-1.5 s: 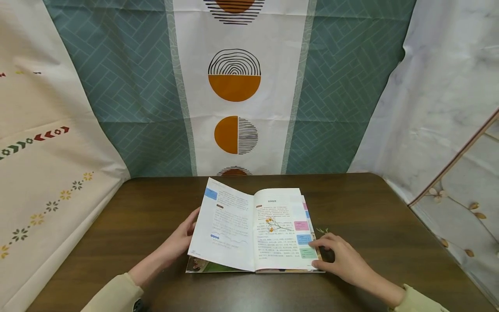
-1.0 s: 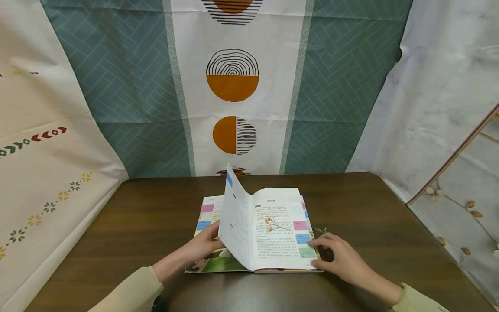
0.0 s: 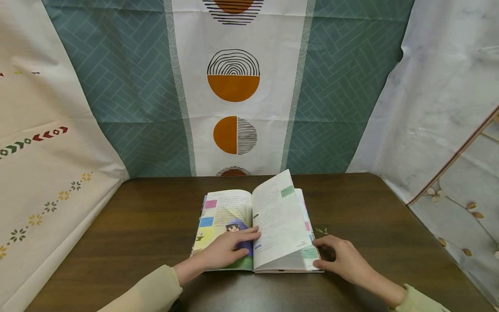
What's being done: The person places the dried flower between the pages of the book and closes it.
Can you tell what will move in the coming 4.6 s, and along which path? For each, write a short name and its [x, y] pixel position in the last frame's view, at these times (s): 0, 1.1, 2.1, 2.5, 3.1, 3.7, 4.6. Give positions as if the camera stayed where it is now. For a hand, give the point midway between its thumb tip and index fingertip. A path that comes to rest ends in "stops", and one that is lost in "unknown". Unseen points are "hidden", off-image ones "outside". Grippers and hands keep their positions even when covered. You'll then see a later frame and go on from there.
left hand: [253, 242] [260, 246] [258, 248] [253, 258] [258, 251] stops

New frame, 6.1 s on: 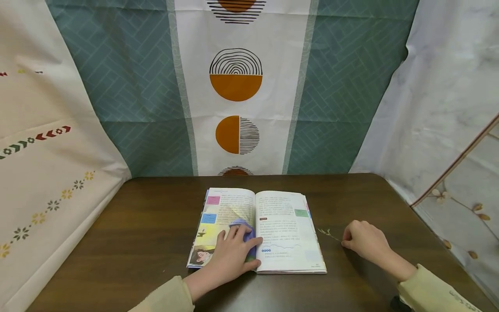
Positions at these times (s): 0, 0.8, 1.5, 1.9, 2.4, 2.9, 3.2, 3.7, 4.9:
right hand: [341, 246] [337, 243] [339, 244] [334, 238] [339, 246] [344, 242] [342, 244] [337, 241] [335, 238]

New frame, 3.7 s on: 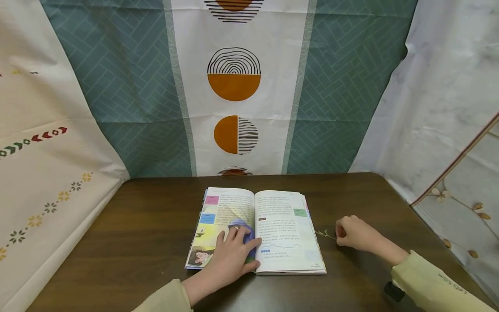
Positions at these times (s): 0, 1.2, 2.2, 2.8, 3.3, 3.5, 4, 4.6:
green dried flower sprig: [327, 235] [328, 230] [293, 214] [279, 219] stops
right hand: [337, 241] [334, 238] [300, 221] [285, 224] [284, 224] [284, 225] [284, 229] [290, 235]

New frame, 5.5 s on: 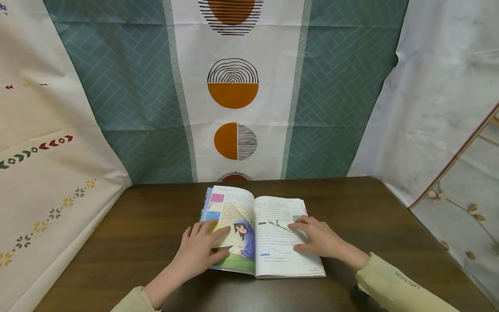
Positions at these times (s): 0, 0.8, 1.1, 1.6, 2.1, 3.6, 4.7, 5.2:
illustrated storybook: [256, 236] [256, 235] [255, 235] [255, 235] [256, 235] [285, 233] [286, 237] [286, 237]
left hand: [227, 241] [219, 233] [213, 227] [208, 226] [209, 222] [293, 246] [295, 270] [280, 268]
right hand: [290, 238] [292, 239] [300, 241] [306, 245] [308, 245] [313, 251] stops

